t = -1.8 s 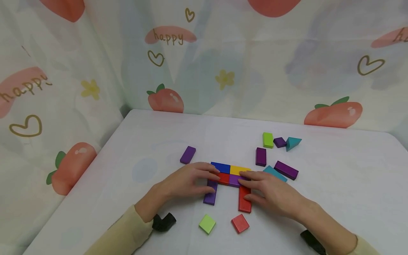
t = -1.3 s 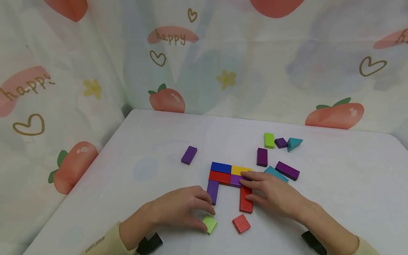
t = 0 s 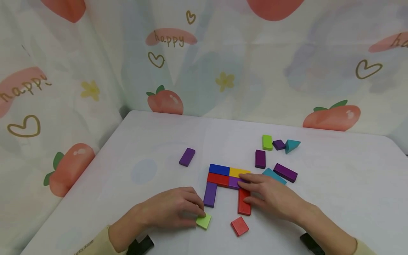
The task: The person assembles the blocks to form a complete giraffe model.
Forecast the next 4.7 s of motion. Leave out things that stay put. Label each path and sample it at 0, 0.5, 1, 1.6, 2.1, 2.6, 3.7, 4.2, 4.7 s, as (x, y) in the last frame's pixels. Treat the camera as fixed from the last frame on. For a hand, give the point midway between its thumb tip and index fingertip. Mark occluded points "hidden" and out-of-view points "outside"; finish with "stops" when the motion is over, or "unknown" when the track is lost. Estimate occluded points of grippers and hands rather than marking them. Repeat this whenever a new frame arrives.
light green square block: (204, 221) (206, 218) (206, 216) (206, 214) stops
left hand: (209, 221) (211, 219) (211, 217) (211, 216) (211, 214) (215, 213) (217, 208) (217, 208) (225, 192)

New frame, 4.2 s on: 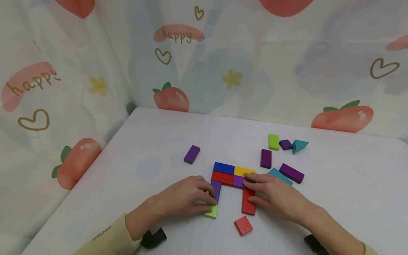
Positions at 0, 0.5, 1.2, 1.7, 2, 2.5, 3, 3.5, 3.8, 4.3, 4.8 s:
red square block: (243, 226) (243, 226) (243, 226) (243, 226) (243, 226) (243, 228) (249, 229) (250, 229) (249, 227) (250, 221) (249, 221)
left hand: (221, 206) (229, 191) stops
right hand: (253, 192) (252, 192) (252, 190) (251, 202) (249, 219) (247, 229) (252, 232) (255, 228) (254, 227) (256, 224) (254, 215)

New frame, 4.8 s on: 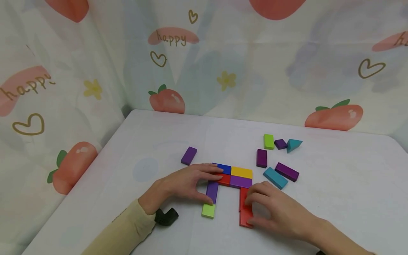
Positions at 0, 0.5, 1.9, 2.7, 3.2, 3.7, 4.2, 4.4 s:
right hand: (251, 213) (250, 200) (249, 200) (251, 195) (266, 181) (278, 177) stops

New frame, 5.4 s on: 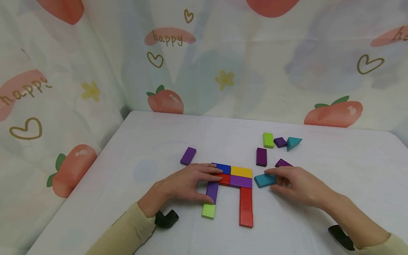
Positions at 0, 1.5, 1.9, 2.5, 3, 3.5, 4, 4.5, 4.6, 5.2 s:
right hand: (274, 182) (268, 178) (273, 166) (270, 155) (268, 158) stops

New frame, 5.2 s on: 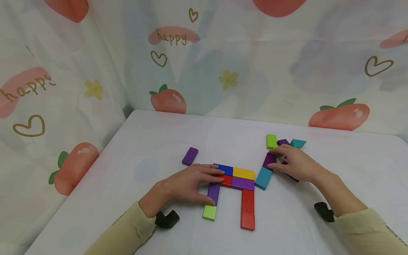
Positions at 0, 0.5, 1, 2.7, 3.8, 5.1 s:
long dark purple block: (291, 175) (291, 175) (291, 175) (291, 175) (289, 169) (286, 154)
right hand: (274, 160) (273, 163) (272, 163) (279, 159) (289, 167) (289, 151)

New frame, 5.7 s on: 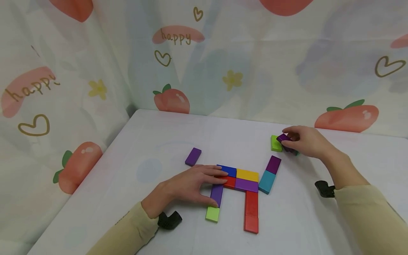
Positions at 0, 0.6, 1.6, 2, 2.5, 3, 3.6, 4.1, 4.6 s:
long dark purple block: (286, 142) (286, 132) stops
lime green rectangular block: (275, 143) (275, 143) (275, 143) (276, 143) (277, 146) (277, 148) stops
right hand: (289, 138) (289, 128) (288, 130) (281, 138) (283, 142) (284, 145) stops

